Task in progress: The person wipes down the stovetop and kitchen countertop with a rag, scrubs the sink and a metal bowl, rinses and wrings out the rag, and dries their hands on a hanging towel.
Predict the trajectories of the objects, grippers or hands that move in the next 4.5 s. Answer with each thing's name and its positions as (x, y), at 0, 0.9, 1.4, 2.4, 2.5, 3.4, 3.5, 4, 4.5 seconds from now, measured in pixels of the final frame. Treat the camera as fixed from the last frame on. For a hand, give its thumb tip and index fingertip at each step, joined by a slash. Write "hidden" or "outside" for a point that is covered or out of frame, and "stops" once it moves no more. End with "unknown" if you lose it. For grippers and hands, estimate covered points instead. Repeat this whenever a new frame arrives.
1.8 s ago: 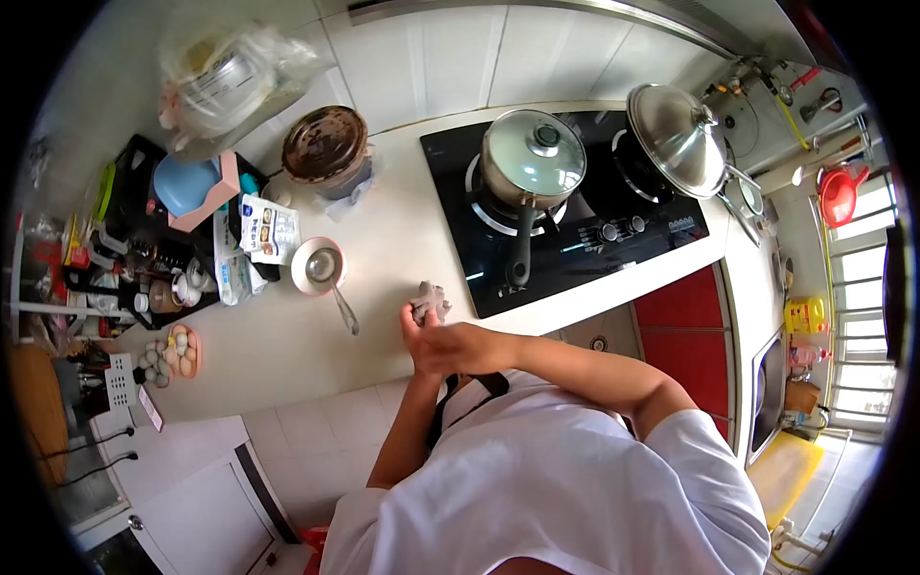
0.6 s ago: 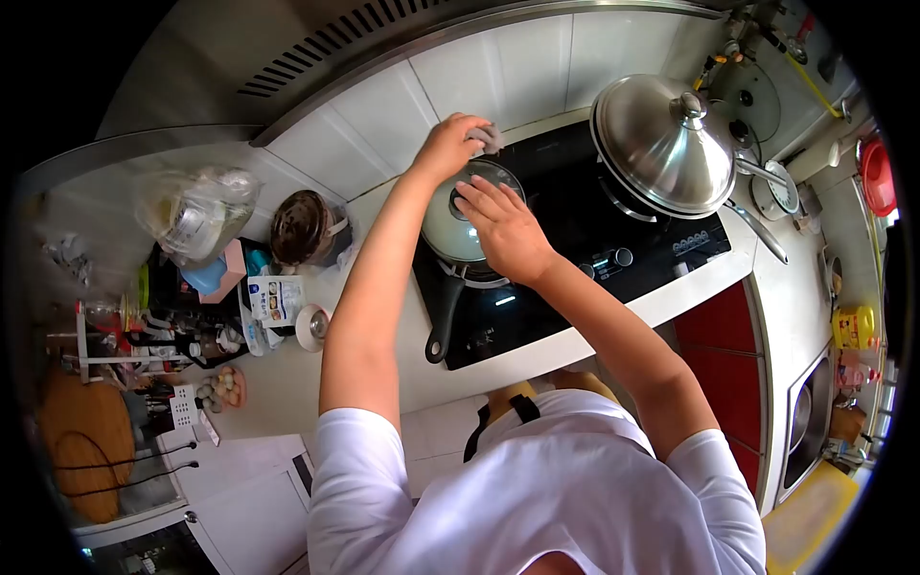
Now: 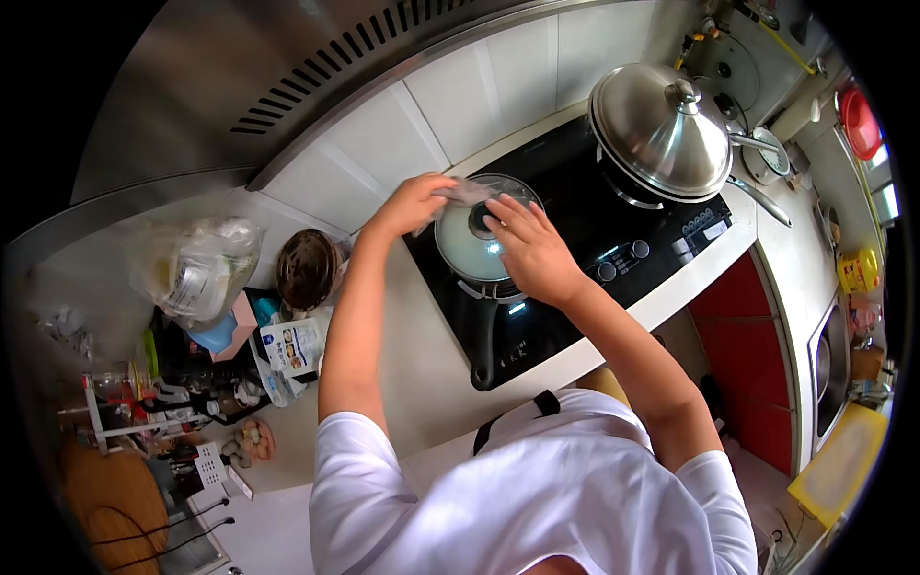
gray-brown cleaning rag: (460, 193) (436, 198) (461, 186) (558, 135) (569, 146) (483, 184) (476, 186) (494, 161) (506, 157)
left hand: (444, 201)/(454, 186) (429, 232)/(436, 217) (446, 196)/(452, 191) (543, 137)/(550, 132) (557, 146)/(570, 141) (460, 190)/(479, 192) (452, 199)/(470, 198) (480, 154)/(488, 157) (486, 164)/(499, 161)
right hand: (513, 253)/(490, 220) (686, 288)/(692, 302) (688, 286)/(691, 303) unknown

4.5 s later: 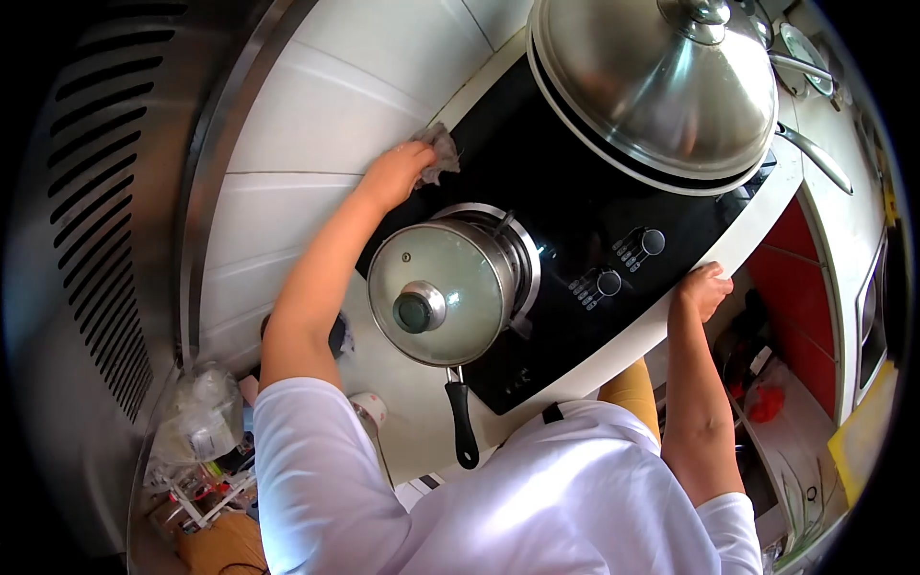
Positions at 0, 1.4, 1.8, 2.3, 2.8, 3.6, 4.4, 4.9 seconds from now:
gray-brown cleaning rag: (438, 149) (377, 233) (366, 235) (384, 276) (363, 285) (363, 315) (363, 300) (378, 354)
left hand: (417, 170)/(431, 161) (365, 264)/(388, 252) (356, 250)/(368, 236) (390, 303)/(408, 287) (369, 305)/(368, 282) (366, 320)/(349, 307) (351, 305)/(347, 284) (348, 360)/(359, 339)
right hand: (720, 266)/(723, 282) (722, 265)/(718, 282) (720, 265)/(717, 283) (662, 341)/(665, 322) (609, 367)/(599, 345) (602, 355)/(597, 338) stops

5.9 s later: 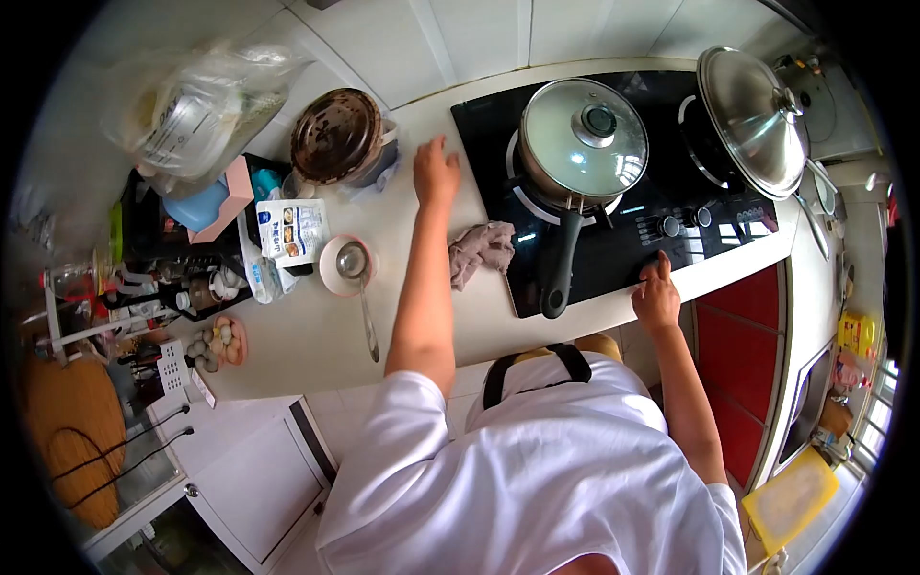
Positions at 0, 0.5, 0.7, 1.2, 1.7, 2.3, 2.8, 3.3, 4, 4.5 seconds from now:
gray-brown cleaning rag: (482, 250) (482, 250) (482, 250) (482, 250) (482, 250) (482, 250) (472, 136) (502, 203) (648, 255) (646, 255)
left hand: (454, 153)/(442, 136) (437, 119)/(433, 116) (435, 121)/(431, 120) (475, 198)/(466, 192) (557, 295)/(557, 278) (551, 297)/(561, 279) (466, 144)/(467, 130) (495, 235)/(503, 217) (631, 280)/(641, 261) (630, 279)/(637, 258)
right hand: (645, 291)/(645, 276) (645, 292)/(645, 278) (644, 292)/(644, 279) (640, 283)/(638, 271) (574, 288)/(570, 281) (609, 284)/(605, 287) (641, 294)/(636, 297) (701, 332)/(694, 331) (739, 454)/(737, 455) (733, 478)/(733, 483)

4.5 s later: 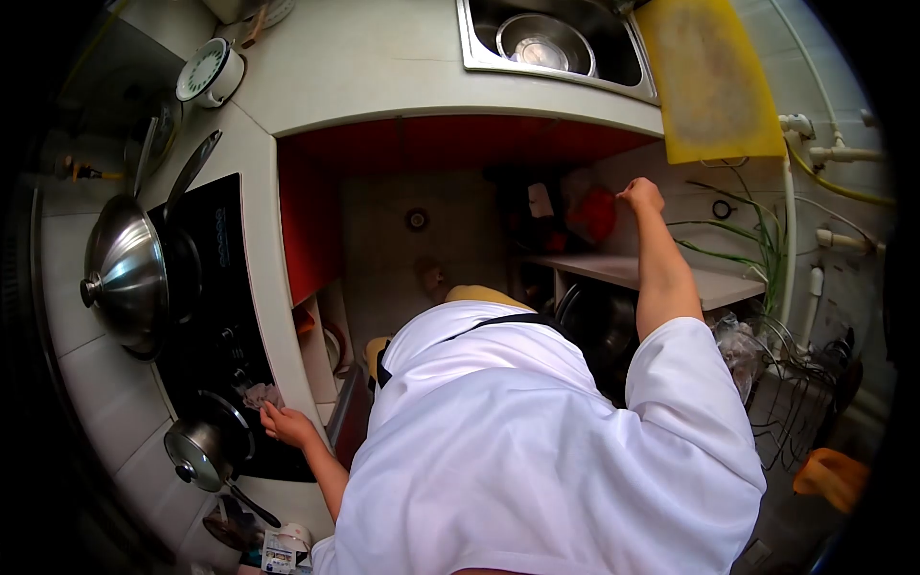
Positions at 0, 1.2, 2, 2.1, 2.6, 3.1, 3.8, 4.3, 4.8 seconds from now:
gray-brown cleaning rag: (262, 397) (174, 385) (147, 348) (145, 347) hidden hidden (155, 359) (211, 310) (209, 233)
left hand: (282, 411)/(266, 401) (195, 380)/(180, 382) (164, 344)/(154, 341) (166, 344)/(156, 339) (138, 321)/(140, 317) (135, 307)/(137, 300) (174, 354)/(166, 348) (219, 298)/(215, 298) (235, 234)/(219, 232)
right hand: (619, 196)/(628, 194) (278, 232)/(271, 235) (258, 256)/(223, 223) (257, 256)/(222, 223) (260, 258)/(223, 222) (257, 257)/(221, 222) (257, 255)/(221, 221) (256, 253)/(221, 219) (234, 218)/(208, 219)

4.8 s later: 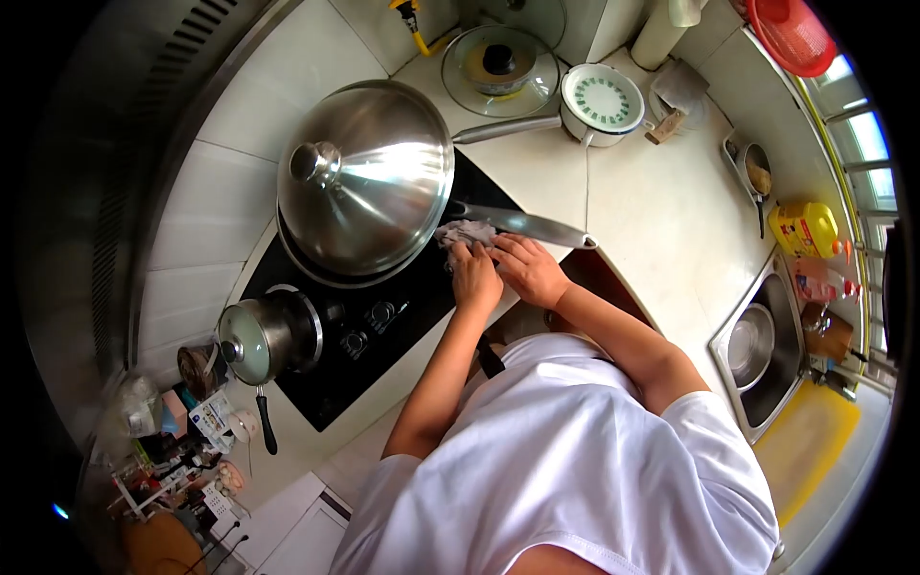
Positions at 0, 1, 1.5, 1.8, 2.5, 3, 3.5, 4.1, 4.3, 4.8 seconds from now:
gray-brown cleaning rag: (466, 234) (446, 130) (409, 103) (411, 107) (500, 182) (479, 162) (436, 257) (389, 278) (392, 288) (385, 363)
left hand: (486, 266)/(474, 244) (492, 228)/(469, 208) (491, 231)/(469, 207) (491, 231)/(468, 208) (490, 234)/(468, 211) (494, 234)/(467, 213) (436, 330)/(428, 310) (391, 381)/(383, 369) (391, 382)/(383, 371) (387, 367)/(378, 351)
right hand: (508, 272)/(491, 250) (467, 165)/(450, 141) (414, 142)/(398, 129) (422, 145)/(403, 133) (518, 230)/(499, 207) (485, 205)/(469, 180) (443, 304)/(424, 278) (411, 309)/(388, 296) (414, 314)/(395, 308) (411, 380)/(381, 363)

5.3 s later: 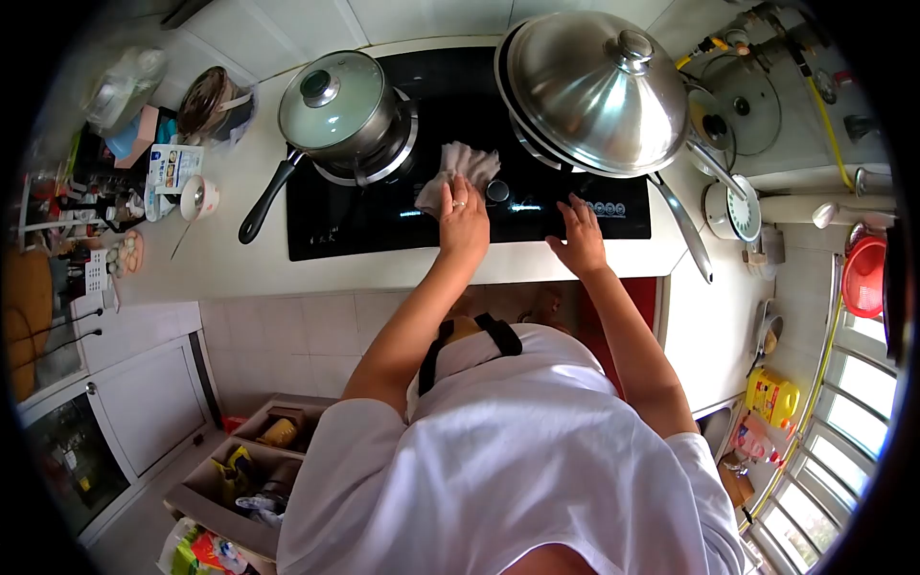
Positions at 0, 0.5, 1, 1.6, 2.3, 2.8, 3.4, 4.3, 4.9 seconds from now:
gray-brown cleaning rag: (459, 174) (470, 156) (404, 168) (458, 101) (463, 58) (484, 119) (539, 187) (619, 212) (399, 224)
left hand: (476, 212)/(472, 187) (479, 188)/(474, 166) (408, 193)/(407, 184) (489, 138)/(469, 110) (484, 84)/(479, 65) (492, 152)/(498, 145) (542, 235)/(547, 211) (614, 265)/(631, 231) (430, 261)/(409, 230)
right hand: (554, 237)/(562, 202) (552, 249)/(560, 202) (552, 249)/(562, 202) (552, 246)/(562, 200) (553, 249)/(563, 200) (552, 248)/(563, 201) (553, 253)/(569, 211) (619, 286)/(629, 260) (560, 260)/(550, 239)

